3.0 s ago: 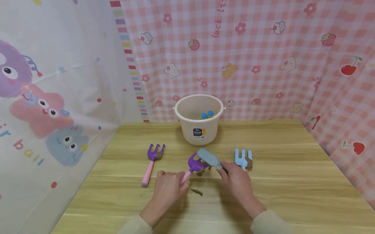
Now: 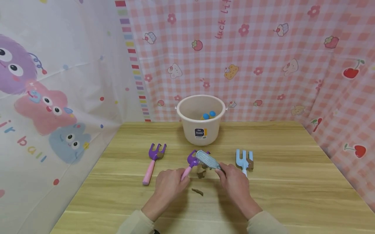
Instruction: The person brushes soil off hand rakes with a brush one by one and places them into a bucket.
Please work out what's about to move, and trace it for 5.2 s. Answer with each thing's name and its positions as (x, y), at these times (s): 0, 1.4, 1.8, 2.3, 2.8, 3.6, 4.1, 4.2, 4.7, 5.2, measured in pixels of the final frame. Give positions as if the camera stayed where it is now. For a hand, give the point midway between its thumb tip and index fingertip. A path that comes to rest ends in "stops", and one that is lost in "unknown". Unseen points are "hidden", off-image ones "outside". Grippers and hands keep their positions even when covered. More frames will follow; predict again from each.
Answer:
gray-blue brush: (213, 163) (222, 160) (213, 163) (213, 161) (217, 160) (211, 164) (212, 162) (208, 166) (212, 166) (217, 162)
left hand: (183, 176) (182, 175) (180, 173) (185, 168) (189, 173) (186, 175) stops
right hand: (214, 165) (222, 162) (216, 164) (215, 163) (218, 162) (213, 165) (214, 165) (211, 167) (213, 167) (217, 164)

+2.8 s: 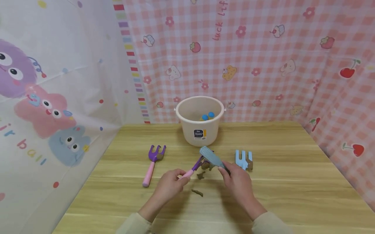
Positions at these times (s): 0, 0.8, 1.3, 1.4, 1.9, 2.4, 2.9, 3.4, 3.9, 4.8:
gray-blue brush: (217, 161) (211, 165) (211, 163) (207, 167) (212, 166) (216, 163) (217, 163) (214, 164) (208, 166) (212, 164)
right hand: (218, 162) (213, 166) (213, 165) (210, 168) (213, 168) (216, 165) (218, 165) (215, 165) (211, 168) (214, 166)

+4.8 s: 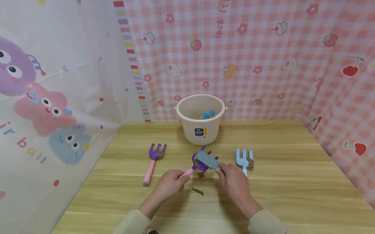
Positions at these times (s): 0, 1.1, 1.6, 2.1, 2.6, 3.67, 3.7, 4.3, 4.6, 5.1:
purple hand rake with pink handle: (192, 169) (190, 169) (191, 169) (190, 168) (192, 169) (184, 158) (182, 154) (184, 104) (193, 110) (194, 113)
gray-blue brush: (213, 163) (213, 165) (209, 166) (213, 165) (208, 163) (230, 158) (230, 158) (237, 157) (236, 158) (235, 159)
left hand: (188, 176) (185, 176) (185, 176) (185, 175) (186, 176) (178, 163) (177, 161) (180, 109) (189, 113) (189, 117)
right hand: (215, 164) (214, 167) (212, 167) (215, 166) (211, 164) (231, 161) (231, 161) (239, 160) (238, 162) (237, 163)

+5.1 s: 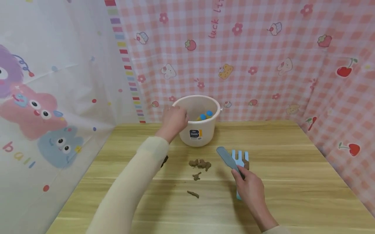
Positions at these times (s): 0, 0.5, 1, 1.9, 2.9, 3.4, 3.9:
purple hand rake with pink handle: (146, 166) (146, 166) (146, 166) (159, 164) (180, 173) stops
gray-blue brush: (230, 161) (229, 161) (225, 161) (226, 161) (204, 171) stops
left hand: (184, 118) (155, 144) (149, 170) (160, 164) (178, 175) stops
right hand: (232, 165) (232, 165) (228, 165) (228, 166) (206, 174) stops

